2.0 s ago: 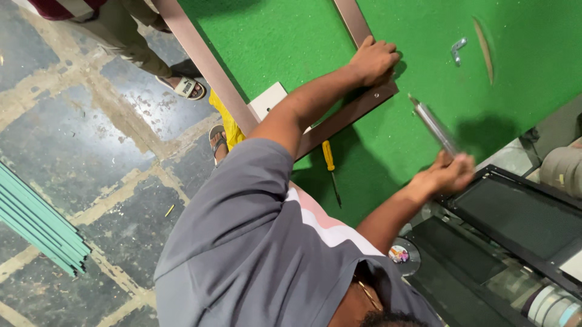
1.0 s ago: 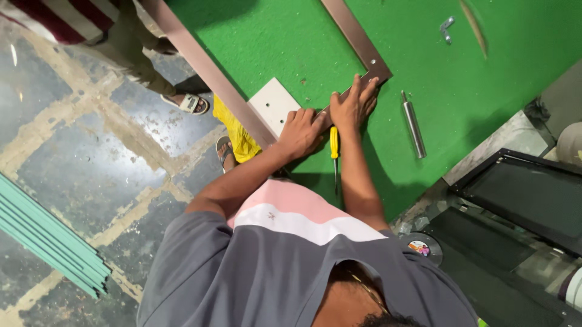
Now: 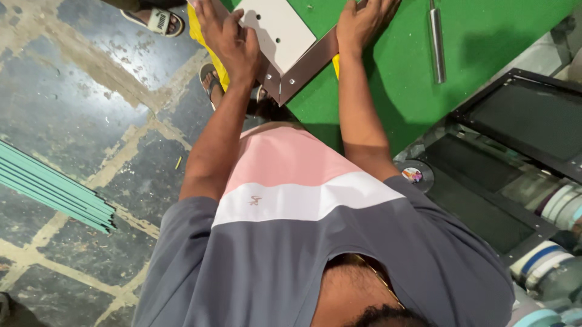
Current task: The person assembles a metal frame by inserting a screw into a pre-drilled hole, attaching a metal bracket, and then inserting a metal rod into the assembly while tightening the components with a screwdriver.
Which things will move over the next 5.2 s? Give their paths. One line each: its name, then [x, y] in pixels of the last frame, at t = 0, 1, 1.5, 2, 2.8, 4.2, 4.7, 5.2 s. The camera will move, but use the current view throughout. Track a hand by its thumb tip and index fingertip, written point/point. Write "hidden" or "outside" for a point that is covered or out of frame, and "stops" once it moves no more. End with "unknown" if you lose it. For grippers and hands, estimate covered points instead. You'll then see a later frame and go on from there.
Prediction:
silver cylindrical screwdriver: [437, 44] [432, 5] outside outside outside [231, 30] [230, 30] outside
short brown metal frame bar: [326, 49] [308, 45] stops
long brown metal frame bar: [232, 36] [164, 26] [155, 23] [153, 15] outside [158, 8] [156, 13] [163, 11]
left hand: [245, 28]/[239, 12] [265, 39]/[246, 19] [288, 100]/[282, 50] [289, 100]/[288, 57] [290, 107]/[289, 64] [247, 27]/[193, 18] stops
right hand: outside outside outside outside outside [246, 2]/outside [247, 9]/outside outside

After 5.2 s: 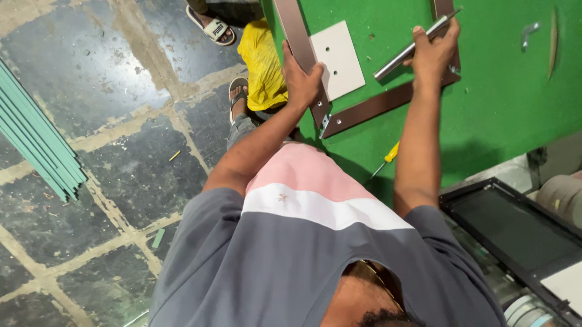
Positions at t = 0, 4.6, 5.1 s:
short brown metal frame bar: [389, 102] hidden [400, 91]
long brown metal frame bar: [294, 32] [349, 89] [349, 89]
silver L-shaped bracket: [325, 123] [354, 136] [327, 116]
left hand: [322, 62]/[281, 38] [360, 132]/[354, 127] [338, 114]/[336, 106]

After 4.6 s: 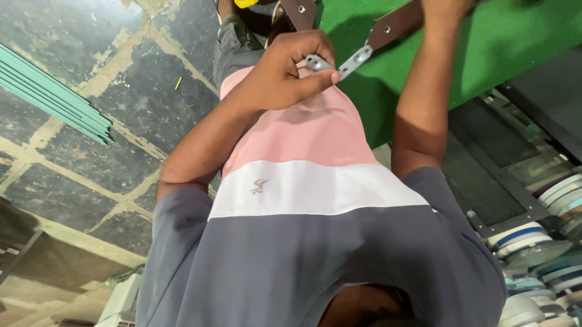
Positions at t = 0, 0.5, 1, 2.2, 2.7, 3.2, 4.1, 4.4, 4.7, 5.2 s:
silver cylindrical screwdriver: hidden hidden hidden hidden hidden outside [433, 55] [433, 58] [384, 83] [385, 90]
silver L-shaped bracket: [338, 71] [297, 46] [299, 37] [306, 31] [299, 27] [301, 32] [304, 35] [307, 34] [304, 27] [292, 44]
small silver screw: hidden hidden hidden [324, 35] [324, 30] [323, 36] [319, 39] [319, 38] [306, 31] [323, 33]
left hand: [334, 77]/[325, 71] [301, 51]/[296, 39] [305, 43]/[298, 28] [314, 34]/[305, 25] [308, 29]/[290, 26] [309, 36]/[299, 26] [312, 37]/[295, 40] [312, 36]/[297, 37] [308, 31]/[291, 40] [291, 60]/[280, 53]

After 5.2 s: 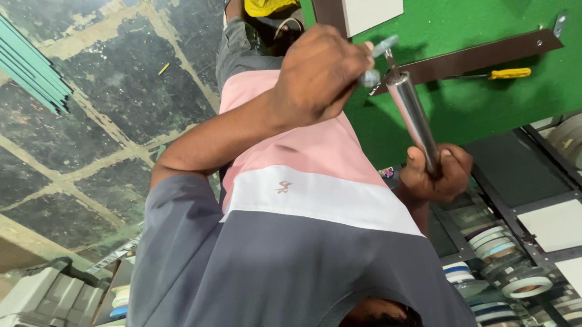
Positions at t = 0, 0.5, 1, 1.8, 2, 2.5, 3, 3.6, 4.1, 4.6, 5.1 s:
silver cylindrical screwdriver: [414, 118] [404, 115] [399, 109] [394, 110] [393, 106] [390, 105] [388, 109] [383, 110] [393, 106] [409, 114] [427, 126]
silver L-shaped bracket: [375, 56] [388, 76] [380, 65] [383, 75] [383, 71] [382, 71] [381, 70] [374, 64] [354, 62] [345, 62] [359, 70]
small silver screw: [387, 54] [398, 74] [391, 64] hidden hidden hidden hidden hidden hidden hidden hidden
left hand: [363, 71]/[365, 62] [372, 84]/[374, 78] [360, 75]/[369, 67] [365, 84]/[375, 78] [363, 80]/[371, 76] [362, 80]/[371, 73] [361, 81]/[369, 74] [355, 68]/[368, 66] [347, 68]/[361, 64] [339, 56]/[337, 58] [350, 65]/[349, 67]
right hand: [413, 149]/[441, 154] [388, 131]/[416, 130] [384, 129]/[415, 124] [399, 126]/[399, 117] [374, 127]/[404, 116] [371, 124]/[399, 113] [368, 127]/[397, 115] [369, 121]/[396, 113] [397, 122]/[410, 114] [412, 145]/[423, 134] [432, 141]/[473, 112]

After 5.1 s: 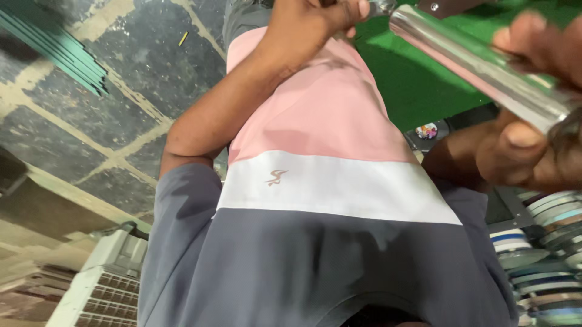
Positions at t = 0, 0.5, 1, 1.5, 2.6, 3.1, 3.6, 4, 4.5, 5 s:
silver cylindrical screwdriver: [477, 68] [459, 105] [535, 38] [553, 26] [471, 137] [490, 108] [466, 92] [436, 145] [436, 112] [419, 72]
silver L-shaped bracket: [376, 8] outside outside outside [358, 4] outside outside outside outside outside
small silver screw: hidden [378, 3] outside [425, 2] outside outside [426, 16] [431, 76] hidden hidden
left hand: [363, 5]/[362, 7] [364, 5]/[361, 2] outside [362, 5]/outside [368, 15]/[355, 2] [372, 6]/outside [400, 0]/outside unknown
right hand: [488, 88]/[555, 31] [478, 176]/[572, 151] outside outside [484, 235]/[549, 214] [534, 188]/outside [503, 141]/[504, 119] [446, 194]/[445, 176] [452, 140]/[449, 138] [448, 100]/[446, 95]

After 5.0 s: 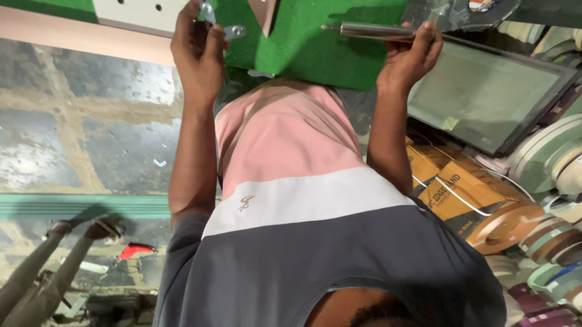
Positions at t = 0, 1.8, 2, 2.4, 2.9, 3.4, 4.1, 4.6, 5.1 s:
silver cylindrical screwdriver: [382, 33] [376, 81] [380, 73] [381, 41] [378, 23] hidden hidden [408, 1] hidden
right hand: [429, 29]/[429, 25] [396, 42]/[401, 40] [401, 31]/[406, 28] outside outside outside outside outside outside

